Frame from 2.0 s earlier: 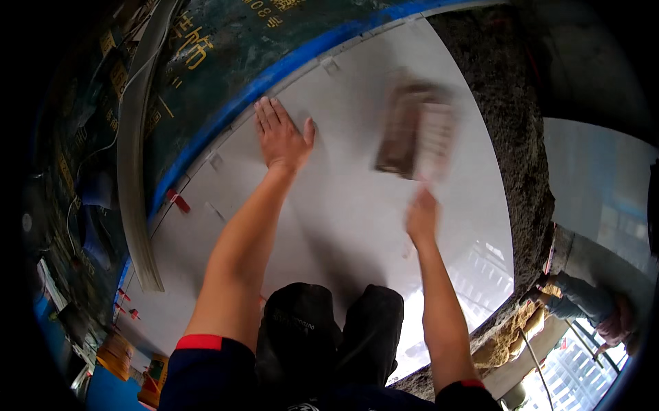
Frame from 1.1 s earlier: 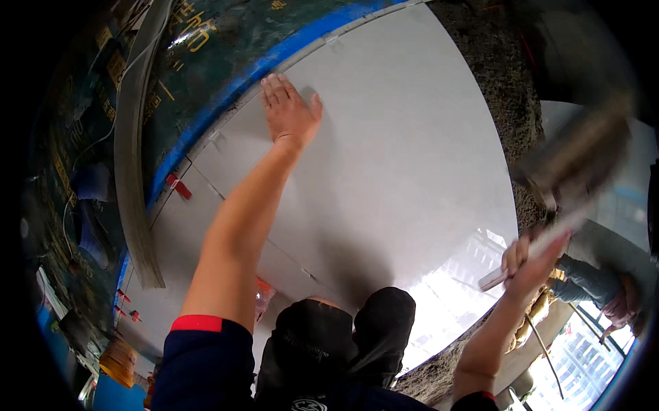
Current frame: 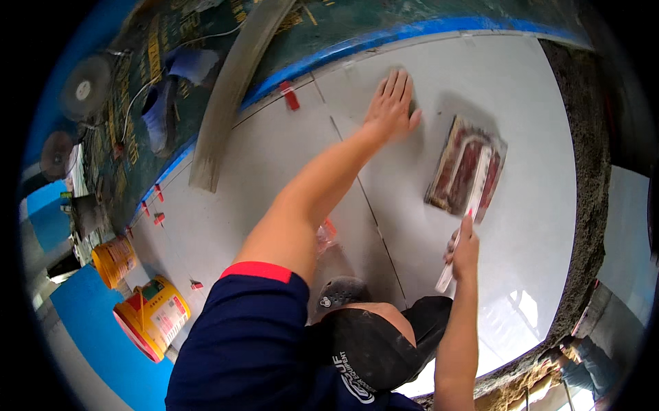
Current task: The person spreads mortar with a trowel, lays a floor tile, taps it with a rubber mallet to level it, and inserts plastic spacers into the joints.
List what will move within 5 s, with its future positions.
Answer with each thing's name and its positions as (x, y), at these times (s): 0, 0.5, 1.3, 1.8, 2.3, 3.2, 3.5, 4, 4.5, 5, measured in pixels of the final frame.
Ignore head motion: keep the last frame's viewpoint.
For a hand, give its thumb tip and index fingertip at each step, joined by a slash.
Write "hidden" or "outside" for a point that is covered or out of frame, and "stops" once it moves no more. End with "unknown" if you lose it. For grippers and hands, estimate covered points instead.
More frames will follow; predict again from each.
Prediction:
red rubber tile-tapping paddle with white handle: (467, 177) (599, 245) (432, 149) (455, 130) (466, 187) (600, 133) (543, 135) (589, 142) (641, 143) (525, 111)
left hand: (419, 110)/(407, 77) (359, 177)/(345, 137) (373, 176)/(361, 134) (368, 177)/(356, 137) (394, 150)/(375, 113) (439, 78)/(420, 47) (450, 88)/(432, 54) unknown
right hand: (470, 216)/(459, 241) (561, 321)/(542, 304) (448, 179)/(452, 195) (460, 201)/(460, 203) (472, 217)/(456, 235) (615, 177)/(595, 189) (550, 157)/(539, 169) (574, 178)/(562, 180) (623, 177)/(605, 175) (526, 133)/(504, 154)

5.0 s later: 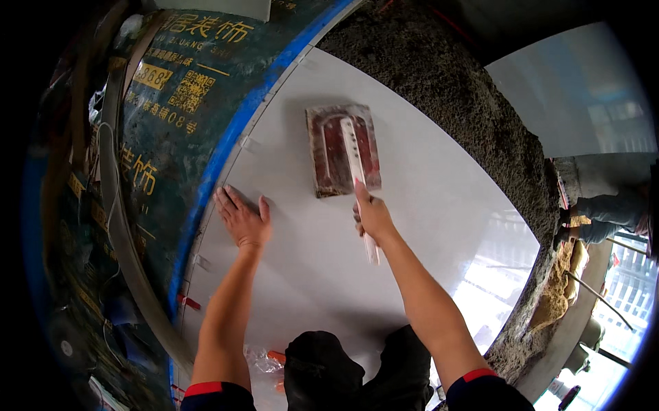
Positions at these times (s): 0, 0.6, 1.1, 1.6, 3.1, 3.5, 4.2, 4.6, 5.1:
red rubber tile-tapping paddle with white handle: (345, 154) (478, 199) (547, 120) (344, 169) (487, 324) (526, 321) (467, 329) (466, 329) (492, 316)
left hand: (261, 198)/(225, 187) (263, 197)/(228, 185) (261, 198)/(226, 188) (263, 197)/(226, 186) (235, 237)/(209, 222) (254, 286)/(249, 265) (407, 331)/(435, 302) (355, 326)/(365, 295) (355, 334)/(350, 303)
right hand: (358, 180)/(355, 212) (466, 249)/(445, 259) (544, 200)/(511, 201) (359, 193)/(356, 225) (490, 330)/(474, 333) (504, 343)/(488, 340) (448, 350)/(432, 357) (450, 353)/(436, 360) (491, 352)/(483, 349)

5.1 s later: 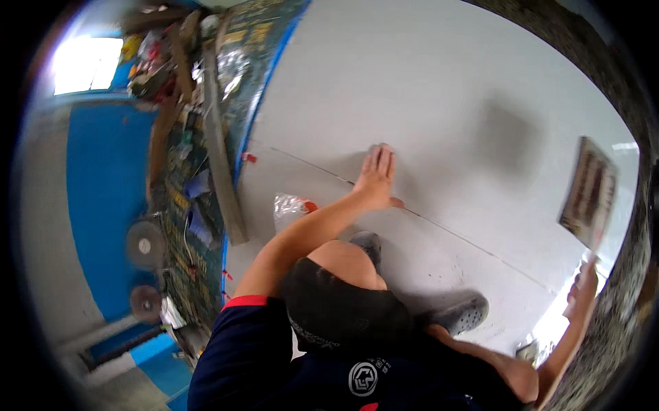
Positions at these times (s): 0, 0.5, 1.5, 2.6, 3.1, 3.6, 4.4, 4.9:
red rubber tile-tapping paddle with white handle: (589, 197) (503, 176) (477, 155) (414, 137) (355, 57) (258, 16) (308, 105) (406, 80)
left hand: (403, 201)/(391, 154) (407, 204)/(389, 157) (342, 146)/(324, 137) (332, 139)/(308, 135) (332, 152)/(306, 151) (335, 154)/(310, 152) (333, 156)/(308, 153) (320, 100)/(296, 99)
right hand: (595, 265)/(585, 268) (525, 221)/(522, 240) (529, 182)/(529, 215) (450, 165)/(462, 179) (389, 110)/(411, 132) (307, 59)/(336, 84) (329, 107)/(357, 123) (432, 82)/(445, 116)

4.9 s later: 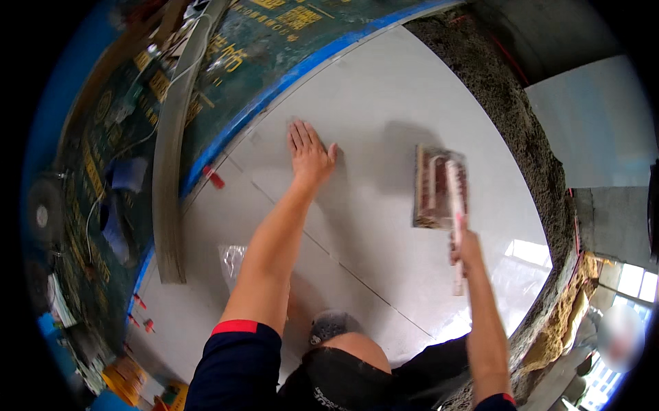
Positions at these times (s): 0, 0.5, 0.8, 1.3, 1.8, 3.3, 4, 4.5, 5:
red rubber tile-tapping paddle with white handle: (442, 193) (434, 143) (483, 55) (445, 65) (410, 88) (568, 283) (558, 273) (499, 324) (492, 341)
left hand: (335, 146)/(307, 125) (351, 109)/(320, 87) unknown
right hand: (467, 217)/(454, 241) (463, 174)/(456, 191) (519, 84)/(508, 115) (477, 76)/(469, 104) (421, 100)/(420, 131) (557, 290)/(544, 292) (557, 284)/(546, 286) (495, 333)/(480, 335) (488, 349)/(473, 349)

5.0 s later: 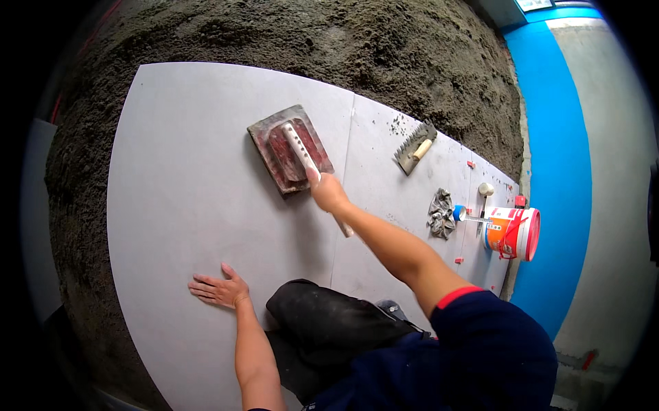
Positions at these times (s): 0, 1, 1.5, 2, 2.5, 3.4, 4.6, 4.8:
red rubber tile-tapping paddle with white handle: (293, 153) (141, 10) (127, 31) (121, 65) (131, 96) (248, 140) (299, 133) (311, 70)
left hand: (220, 264)/(192, 276) (133, 229)/(116, 254) (136, 225)/(117, 249) (137, 224)/(117, 246) unknown
right hand: (311, 166)/(318, 185) (154, 38)/(166, 72) (144, 28)/(159, 55) (144, 45)/(157, 68) (149, 74)/(165, 91) (267, 142)/(282, 161) (319, 136)/(329, 158) (356, 91)/(360, 125)

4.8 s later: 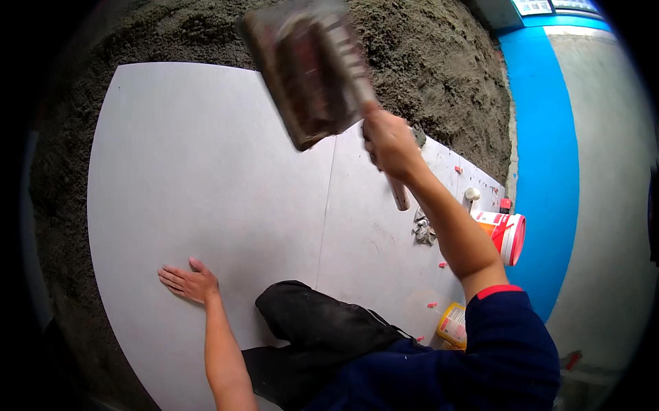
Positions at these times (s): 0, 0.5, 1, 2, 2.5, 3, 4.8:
red rubber tile-tapping paddle with white handle: (314, 80) (285, 93) (251, 141) (141, 244) (78, 216) hidden (218, 239)
right hand: (363, 109)/(362, 144) (333, 102)/(341, 135) (286, 134)/(309, 162) (156, 243)/(176, 230) (131, 249)/(150, 247) (58, 269)/(85, 261) (236, 227)/(254, 215)

